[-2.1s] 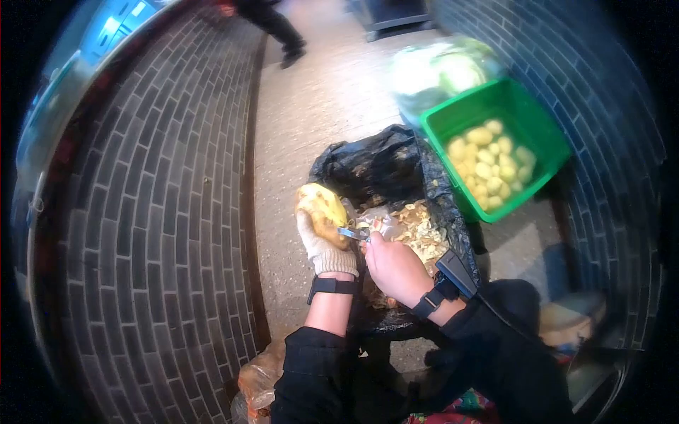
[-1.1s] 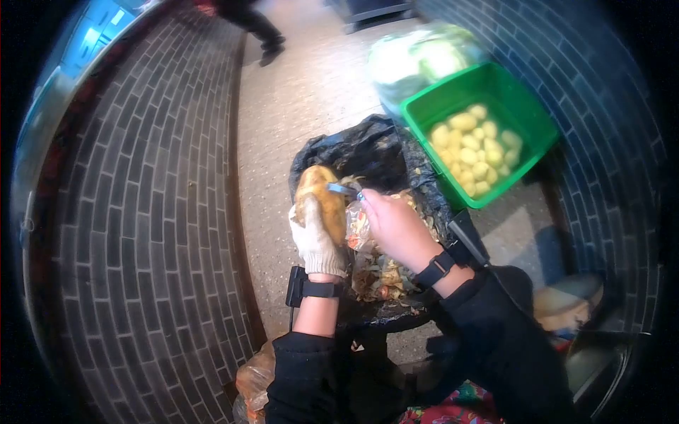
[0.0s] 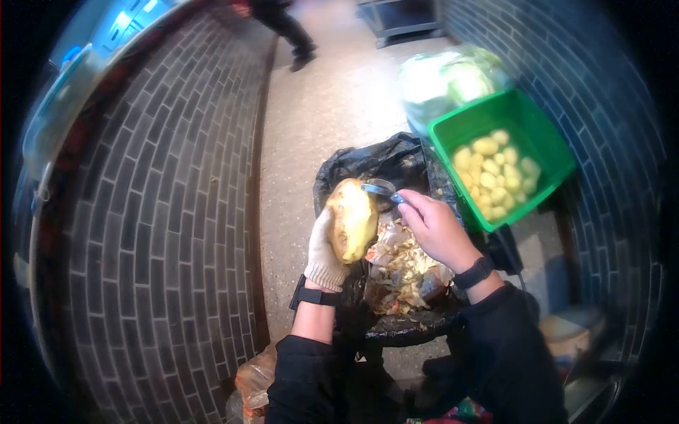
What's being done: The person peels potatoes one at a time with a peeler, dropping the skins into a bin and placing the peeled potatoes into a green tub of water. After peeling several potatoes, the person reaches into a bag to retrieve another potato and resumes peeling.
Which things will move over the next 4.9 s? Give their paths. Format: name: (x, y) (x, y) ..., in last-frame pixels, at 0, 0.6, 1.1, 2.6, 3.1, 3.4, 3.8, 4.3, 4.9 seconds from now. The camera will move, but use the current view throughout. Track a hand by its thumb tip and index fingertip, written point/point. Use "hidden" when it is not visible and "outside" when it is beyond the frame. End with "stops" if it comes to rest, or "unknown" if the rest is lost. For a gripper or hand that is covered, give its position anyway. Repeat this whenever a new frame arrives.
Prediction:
large yellow potato: (351, 219) (353, 224) (326, 225) (341, 224) (316, 217) (338, 220) (325, 224) (322, 217) (312, 222)
metal vegetable peeler: (388, 193) (385, 199) (356, 231) (370, 224) (366, 230) (372, 218) (358, 240) (370, 220) (352, 260)
left hand: (323, 207)/(348, 197) (347, 213)/(348, 207) (316, 215)/(316, 217) (333, 213)/(338, 212) (293, 211)/(314, 204) (323, 213)/(334, 210) (313, 218)/(321, 219) (308, 208)/(309, 210) (299, 215)/(300, 228)
right hand: (403, 206)/(401, 193) (400, 212)/(397, 203) (368, 247)/(369, 240) (378, 240)/(380, 232) (376, 248)/(380, 242) (379, 236)/(382, 227) (370, 258)/(374, 245) (380, 238)/(384, 230) (361, 275)/(366, 265)

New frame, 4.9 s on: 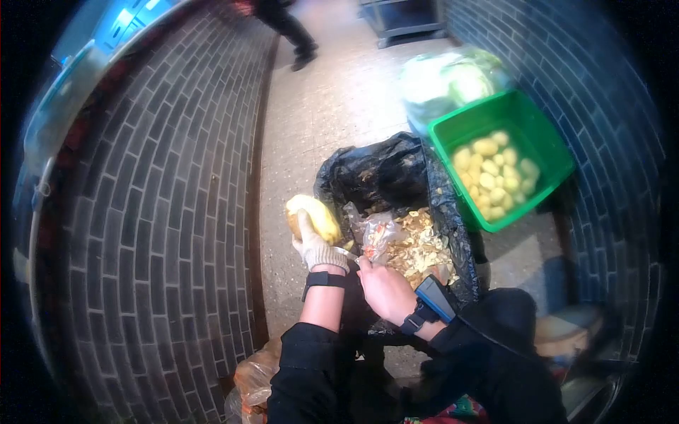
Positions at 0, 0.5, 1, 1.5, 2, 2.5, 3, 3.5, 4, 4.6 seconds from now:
large yellow potato: (313, 219) (338, 211) (351, 219) (350, 223) (335, 215) (346, 219) (308, 215) (345, 215) (314, 216) (335, 219)
metal vegetable peeler: (352, 257) (371, 203) (381, 194) (376, 209) (379, 199) (376, 216) (351, 251) (373, 208) (357, 254) (360, 224)
left hand: (300, 211)/(301, 225) (309, 205)/(338, 197) (321, 200)/(351, 192) (328, 200)/(352, 194) (307, 199)/(330, 189) (335, 206)/(344, 201) (277, 211)/(302, 195) (332, 205)/(332, 197) (287, 207)/(304, 200) (324, 205)/(320, 206)
right hand: (361, 272)/(366, 262) (386, 216)/(383, 208) (395, 209)/(394, 202) (387, 224)/(391, 221) (394, 211)/(393, 202) (386, 232)/(391, 226) (362, 265)/(367, 256) (386, 222)/(387, 211) (366, 270)/(371, 263) (372, 239)/(373, 226)

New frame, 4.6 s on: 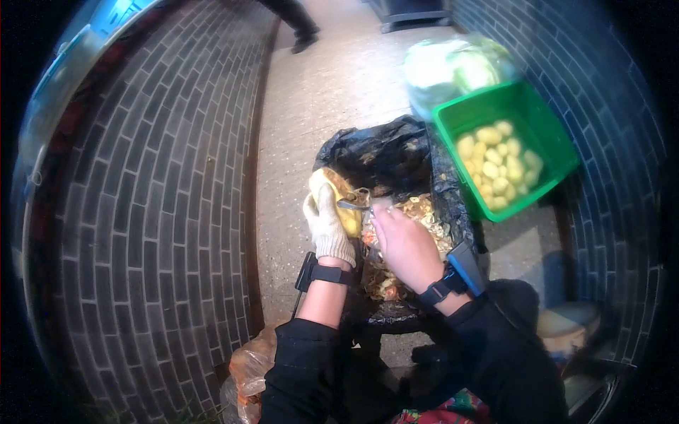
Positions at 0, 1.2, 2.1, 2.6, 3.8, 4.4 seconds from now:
large yellow potato: (336, 201) (371, 207) (364, 217) (364, 223) (349, 212) (349, 204)
metal vegetable peeler: (363, 208) (400, 181) (394, 184) (394, 196) (378, 228) (380, 205)
left hand: (325, 187)/(320, 188) (359, 183)/(375, 178) (359, 195)/(368, 181) (358, 197)/(366, 186) (344, 188)/(353, 184) (337, 182)/(344, 176)
right hand: (376, 224)/(377, 210) (414, 190)/(418, 194) (404, 198)/(411, 204) (402, 211)/(410, 217) (388, 242)/(395, 243) (391, 220)/(398, 218)

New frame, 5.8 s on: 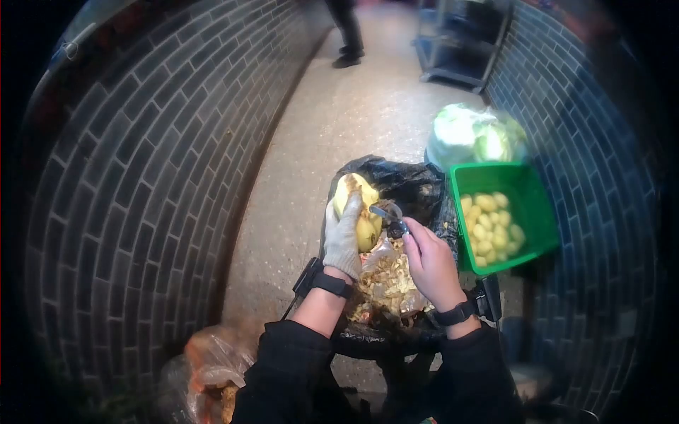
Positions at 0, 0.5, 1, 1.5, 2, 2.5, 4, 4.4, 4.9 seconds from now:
large yellow potato: (359, 211) (331, 211) (373, 212) (365, 203) (404, 221) (402, 226) (379, 203) (402, 218) (366, 205)
metal vegetable peeler: (394, 219) (369, 256) (408, 230) (407, 242) (438, 210) (436, 220) (416, 235) (438, 214) (390, 252)
left hand: (355, 194)/(355, 189) (314, 193)/(318, 199) (372, 195)/(357, 196) (343, 182)/(364, 181) (410, 218)/(405, 196) (411, 226)/(404, 203) (386, 195)/(369, 177) (412, 222)/(401, 195) (371, 191)/(361, 187)
right hand: (408, 238)/(406, 222) (379, 271)/(379, 260) (416, 248)/(418, 230) (410, 261)/(409, 253) (449, 224)/(444, 220) (445, 232)/(445, 236) (425, 247)/(425, 249) (445, 229)/(443, 231) (399, 266)/(401, 268)

